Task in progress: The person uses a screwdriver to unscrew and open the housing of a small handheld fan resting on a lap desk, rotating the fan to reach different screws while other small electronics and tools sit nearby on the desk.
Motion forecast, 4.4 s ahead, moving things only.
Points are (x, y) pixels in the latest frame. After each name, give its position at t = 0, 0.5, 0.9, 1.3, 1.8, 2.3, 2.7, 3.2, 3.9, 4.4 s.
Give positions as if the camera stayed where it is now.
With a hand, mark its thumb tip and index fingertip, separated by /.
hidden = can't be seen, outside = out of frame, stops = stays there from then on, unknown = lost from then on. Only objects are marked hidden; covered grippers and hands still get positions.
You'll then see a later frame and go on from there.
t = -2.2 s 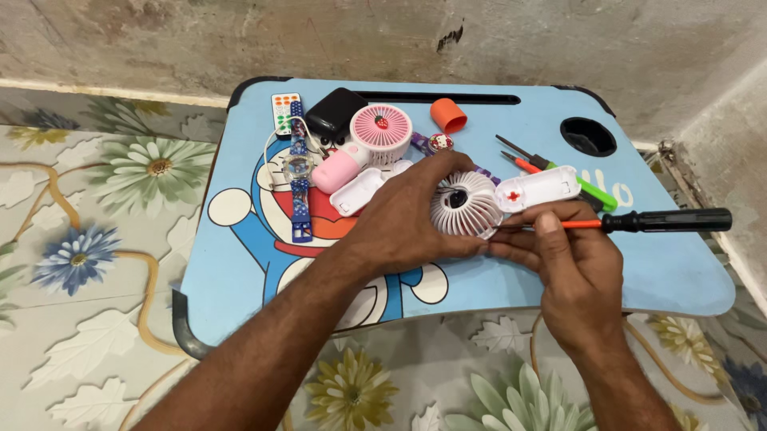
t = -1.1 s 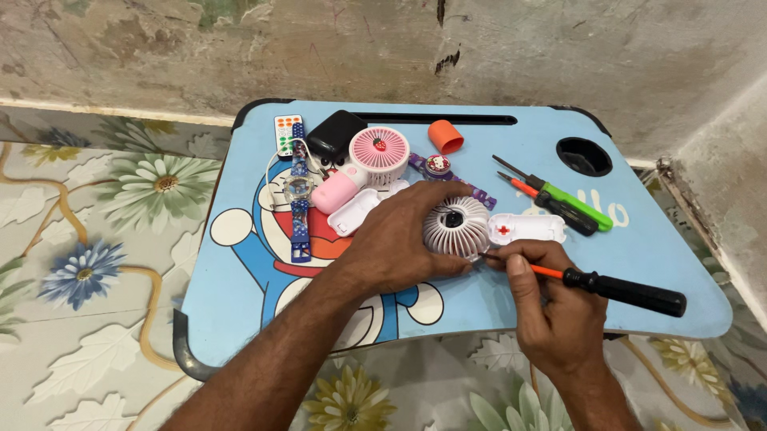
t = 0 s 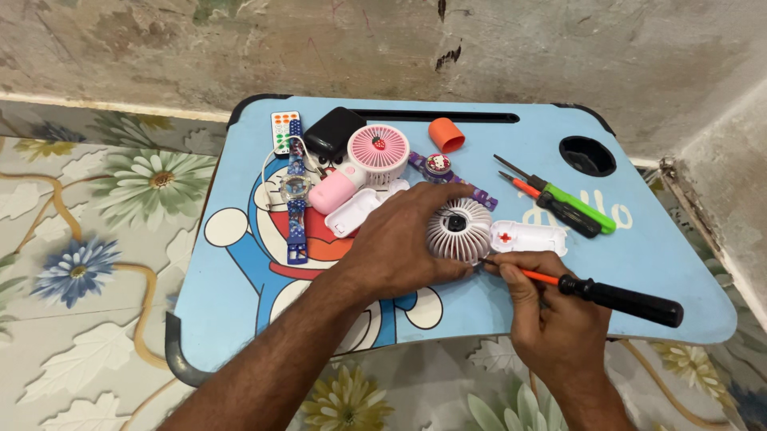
large screwdriver with black handle and orange shaft: (582, 289) (577, 299) (573, 298) (562, 308) (585, 294) (608, 298) (590, 326) (603, 313) (574, 321) (568, 317)
left hand: (464, 277)/(468, 191) (464, 280)/(465, 193) (462, 281)/(465, 194) (463, 279)/(466, 194) (468, 276)/(469, 189) (469, 276)/(467, 188) (475, 281)/(472, 184) (478, 284)/(463, 189) (475, 278)/(465, 189) (472, 276)/(470, 194)
right hand: (507, 264)/(502, 258) (502, 267)/(497, 257) (500, 266)/(496, 261) (495, 269)/(493, 261) (511, 261)/(503, 258) (552, 268)/(528, 267) (528, 275)/(527, 270) (578, 276)/(548, 261) (545, 285)/(522, 276) (528, 276)/(508, 272)

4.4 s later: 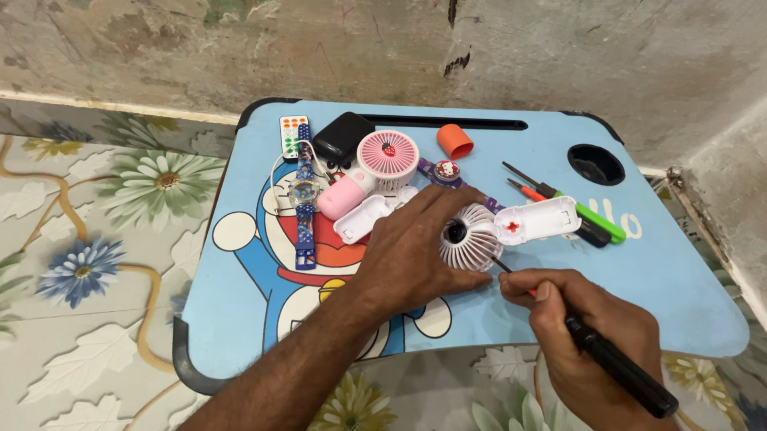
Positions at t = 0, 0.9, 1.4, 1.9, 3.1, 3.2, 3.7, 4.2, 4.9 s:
large screwdriver with black handle and orange shaft: (579, 330) (567, 336) (578, 324) (581, 300) (569, 271) (574, 283) (582, 285) (567, 256) (621, 292)
left hand: (480, 285)/(480, 203) (477, 288)/(480, 204) (478, 286)/(482, 201) (480, 297)/(478, 211) (476, 300)/(454, 192) (474, 301)/(456, 194) (481, 302)/(458, 198) (478, 302)/(457, 201) (484, 295)/(466, 201)
right hand: (539, 288)/(517, 282) (524, 295)/(510, 285) (538, 284)/(513, 285) (541, 273)/(514, 286) (530, 257)/(506, 276) (533, 262)/(507, 279) (537, 263)/(509, 281) (522, 245)/(503, 271) (560, 280)/(542, 278)

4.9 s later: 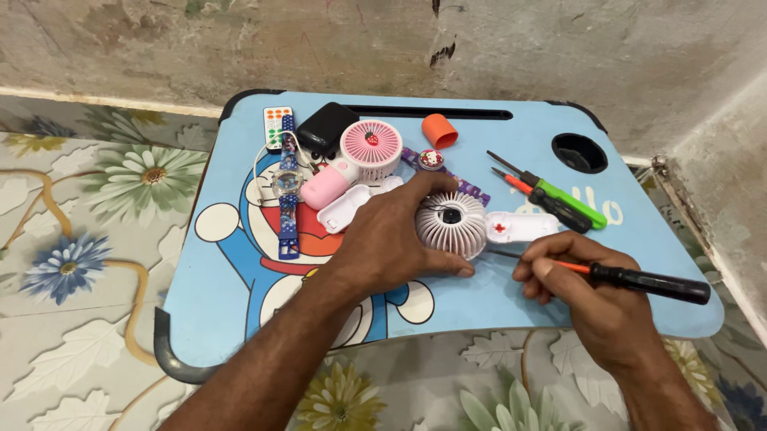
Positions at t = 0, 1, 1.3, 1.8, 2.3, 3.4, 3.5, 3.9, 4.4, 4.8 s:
white handheld fan with open handle: (454, 225) (459, 218) (454, 218) (455, 218) (455, 220) (459, 243) stops
large screwdriver with black handle and orange shaft: (602, 274) (535, 282) (566, 292) (586, 304) (584, 301) (556, 304) (559, 313) (561, 328) (549, 337) (540, 341)
left hand: (467, 279)/(450, 188) (464, 282)/(459, 172) (468, 278)/(458, 179) (467, 281)/(454, 178) (468, 282)/(454, 180) (461, 300)/(468, 206) (462, 301)/(470, 205) (460, 300)/(465, 206) (456, 305)/(476, 206) (457, 302)/(474, 206)
right hand: (543, 264)/(526, 263) (484, 260)/(478, 256) (525, 260)/(501, 254) (544, 267)/(508, 263) (536, 266)/(506, 263) (514, 287)/(508, 285) (516, 290)/(513, 285) (519, 296)/(517, 288) (505, 303)/(510, 292) (498, 307)/(506, 295)

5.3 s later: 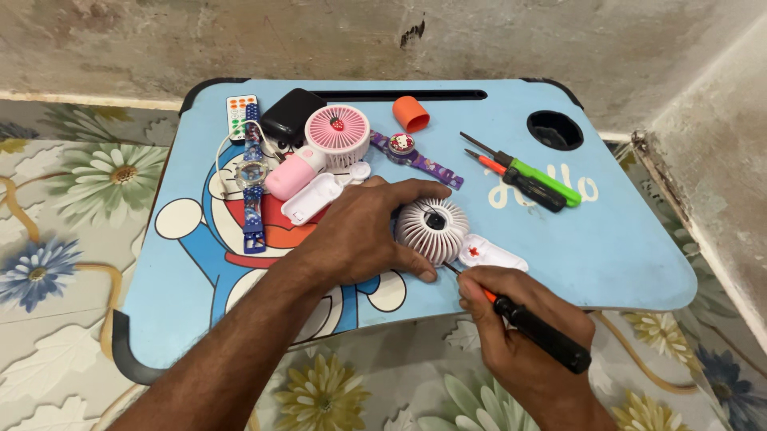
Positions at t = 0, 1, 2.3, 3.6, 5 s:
large screwdriver with black handle and orange shaft: (511, 311) (502, 213) (487, 200) (533, 324) (484, 337)
left hand: (428, 289)/(442, 192) (428, 289)/(442, 192) (430, 284)/(441, 190) (434, 281)/(429, 194) (427, 271)/(443, 183)
right hand: (468, 286)/(474, 274) (462, 235)/(467, 243) (454, 224)/(468, 239) (497, 339)/(504, 322) (473, 340)/(471, 300)

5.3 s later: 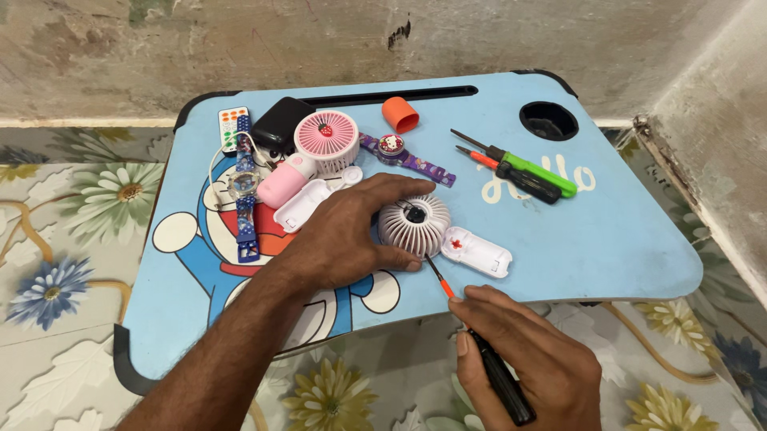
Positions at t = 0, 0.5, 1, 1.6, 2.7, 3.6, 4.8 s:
white handheld fan with open handle: (416, 225) (416, 226) (415, 226) (430, 240) (431, 237) (433, 239) (422, 235)
large screwdriver with black handle and orange shaft: (478, 338) (478, 338) (477, 339) (474, 344) (500, 354) (505, 355) (510, 352)
left hand: (416, 277)/(428, 187) (415, 278)/(424, 186) (414, 280)/(425, 189) (424, 290)/(434, 203) (430, 283)/(439, 196) (431, 293)/(436, 200) (436, 291)/(431, 197)
right hand: (465, 337)/(461, 299) (465, 336)/(463, 300) (462, 335)/(459, 303) (452, 327)/(451, 301) (490, 343)/(475, 326) (483, 337)/(474, 318) (492, 335)/(481, 319)

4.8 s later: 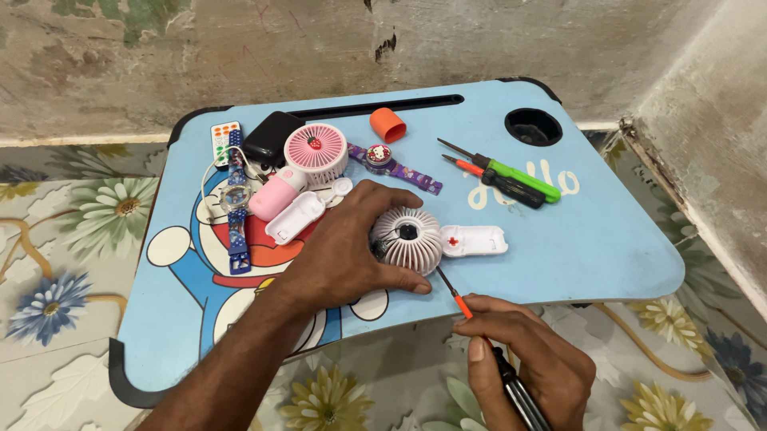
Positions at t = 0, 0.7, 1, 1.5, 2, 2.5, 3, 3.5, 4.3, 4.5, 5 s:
large screwdriver with black handle and orange shaft: (495, 354) (494, 349) (492, 343) (493, 341) (496, 339) (496, 338) (497, 351) (484, 353) (492, 352) (490, 352) (485, 355)
left hand: (423, 297)/(416, 205) (387, 285)/(426, 212) (410, 283)/(422, 207) (385, 284)/(429, 219) (380, 285)/(433, 225) (399, 281)/(428, 212) (407, 282)/(424, 205) (414, 285)/(420, 201) stops
right hand: (477, 338)/(466, 323) (472, 334)/(466, 315) (470, 334)/(470, 305) (469, 330)/(470, 303) (473, 325)/(468, 301) (474, 326)/(471, 301) (475, 329)/(466, 318) (462, 337)/(460, 311) (479, 331)/(469, 308) (478, 337)/(468, 311) (470, 330)/(462, 316)

